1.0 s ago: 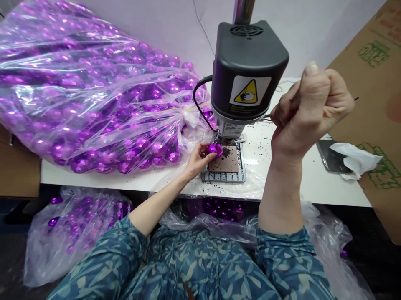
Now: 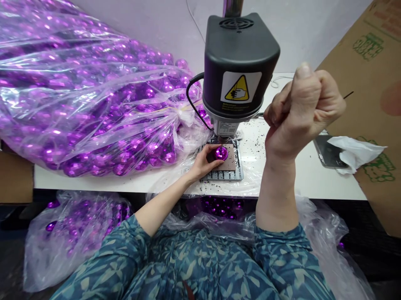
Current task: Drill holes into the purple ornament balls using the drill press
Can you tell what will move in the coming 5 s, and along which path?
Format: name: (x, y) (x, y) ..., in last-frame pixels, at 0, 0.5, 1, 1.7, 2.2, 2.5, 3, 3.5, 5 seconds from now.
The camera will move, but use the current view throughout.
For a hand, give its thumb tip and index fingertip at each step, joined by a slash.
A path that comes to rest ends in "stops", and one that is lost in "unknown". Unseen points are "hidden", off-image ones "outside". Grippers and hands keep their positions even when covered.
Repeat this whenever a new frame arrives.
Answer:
drill press feed lever: (264, 114) (260, 122) (258, 125) (263, 109) (264, 108) (265, 108) (264, 110) (263, 111) (264, 114)
purple ornament ball: (221, 153) (222, 153) (221, 154) (223, 196) hidden hidden hidden hidden hidden
purple ornament ball: hidden hidden hidden hidden hidden hidden (195, 136) (202, 159) (220, 153)
left hand: (225, 161)/(220, 147) (225, 161)/(220, 148) (225, 161)/(219, 148) (226, 208)/(228, 191) (186, 131)/(190, 125) (201, 127)/(202, 115) (198, 127)/(198, 131) (201, 159)/(204, 151) (221, 157)/(218, 145)
right hand: (313, 60)/(291, 111) (295, 115)/(284, 144) (277, 137)/(272, 153) (312, 38)/(294, 91) (305, 39)/(289, 93) (309, 41)/(292, 96) (308, 47)/(293, 99) (308, 40)/(293, 98) (331, 55)/(293, 102)

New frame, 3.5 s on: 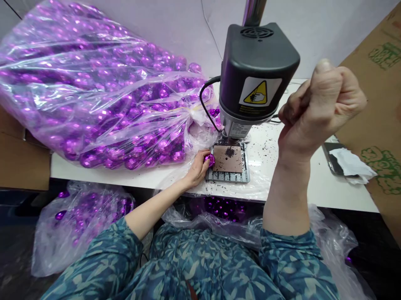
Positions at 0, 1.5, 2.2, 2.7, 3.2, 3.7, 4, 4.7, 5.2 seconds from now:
drill press feed lever: (278, 116) (279, 119) (276, 124) (273, 128) (271, 130) (278, 114) stops
purple ornament ball: (209, 160) (227, 155) (230, 156) (229, 155) (229, 156) (223, 199) hidden hidden hidden
purple ornament ball: hidden hidden hidden hidden hidden hidden hidden (207, 130) (217, 151)
left hand: (209, 160)/(212, 152) (228, 159)/(226, 148) (231, 163)/(227, 149) (230, 163)/(227, 149) (231, 163)/(228, 149) (227, 213)/(231, 200) (203, 148)/(206, 145) (216, 135)/(215, 128) (217, 151)/(210, 146)
right hand: (328, 52)/(309, 105) (352, 67)/(308, 109) (316, 112)/(296, 143) (295, 135)/(288, 154) (291, 138)/(287, 158) (331, 54)/(309, 102) (324, 60)/(311, 105) (324, 68)/(304, 112) (334, 60)/(308, 110)

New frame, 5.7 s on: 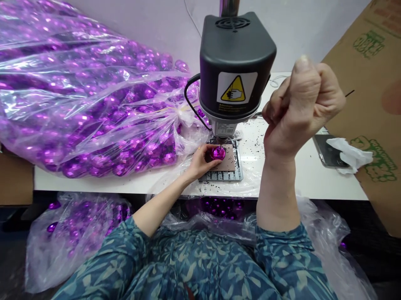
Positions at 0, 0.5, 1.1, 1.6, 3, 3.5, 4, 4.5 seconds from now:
drill press feed lever: (261, 114) (259, 118) (257, 124) (259, 119) (261, 112) stops
purple ornament ball: hidden hidden hidden hidden hidden (206, 150) (219, 153) (221, 155)
right hand: (308, 49)/(288, 105) (301, 92)/(285, 132) (276, 134)/(273, 153) (292, 106)/(280, 140) (304, 58)/(285, 110) (305, 53)/(288, 106) (304, 59)/(289, 106) (304, 66)/(289, 112)

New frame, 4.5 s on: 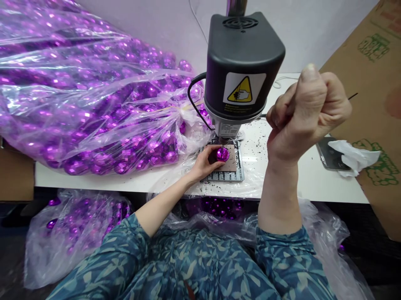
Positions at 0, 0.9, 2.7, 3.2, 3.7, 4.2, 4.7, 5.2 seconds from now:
drill press feed lever: (266, 116) (261, 126) (265, 113) (264, 116) (264, 117) stops
purple ornament ball: hidden hidden hidden (193, 136) (204, 147) (213, 152) (221, 154) (222, 154)
right hand: (312, 68)/(294, 114) (280, 139)/(274, 154) (313, 71)/(291, 118) (311, 79)/(291, 124) (312, 80)/(290, 123) (312, 83)/(290, 122) (313, 82)/(291, 122) (303, 108)/(289, 143)

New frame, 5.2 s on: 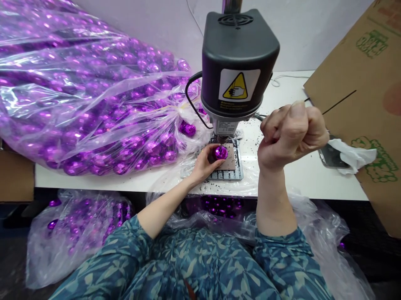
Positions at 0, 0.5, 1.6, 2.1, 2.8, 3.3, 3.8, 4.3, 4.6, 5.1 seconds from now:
drill press feed lever: (260, 118) (259, 122) (262, 111) (263, 108) (262, 110) (261, 113) (261, 113) (261, 113) (258, 119) (258, 123)
purple ornament ball: (221, 153) (221, 153) (218, 209) hidden hidden hidden hidden hidden hidden hidden
purple ornament ball: (188, 129) (188, 129) (188, 129) (194, 129) (215, 149) (219, 151) stops
left hand: (224, 160)/(219, 146) (224, 160)/(219, 146) (214, 183)/(215, 170) (197, 131)/(199, 124) (216, 155)/(213, 143) (223, 158)/(218, 145) (224, 160)/(219, 146) stops
right hand: (298, 105)/(286, 141) (280, 130)/(276, 149) (304, 27)/(296, 90) (308, 36)/(293, 93) (313, 40)/(294, 91) (308, 57)/(290, 103) (305, 53)/(292, 107) (301, 63)/(290, 112) (293, 107)/(284, 141) (277, 133)/(277, 149)

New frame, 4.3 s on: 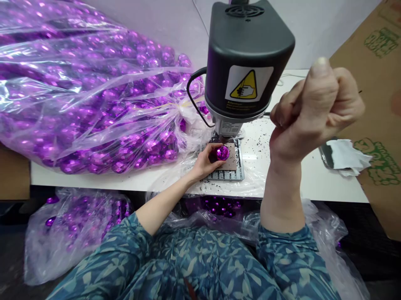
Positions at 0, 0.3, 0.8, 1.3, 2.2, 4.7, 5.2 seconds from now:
drill press feed lever: (269, 114) (266, 120) (264, 124) (267, 118) (269, 110) (290, 106) (274, 113)
left hand: (225, 162)/(221, 146) (226, 162)/(221, 147) (225, 162)/(221, 146) (227, 161)/(220, 146) (184, 126)/(187, 123) (241, 212)/(244, 209) (189, 125)/(192, 118)
right hand: (320, 60)/(301, 114) (307, 109)/(292, 144) (286, 135)/(282, 152) (299, 109)/(289, 142) (330, 41)/(306, 103) (312, 70)/(285, 114) (329, 64)/(298, 117)

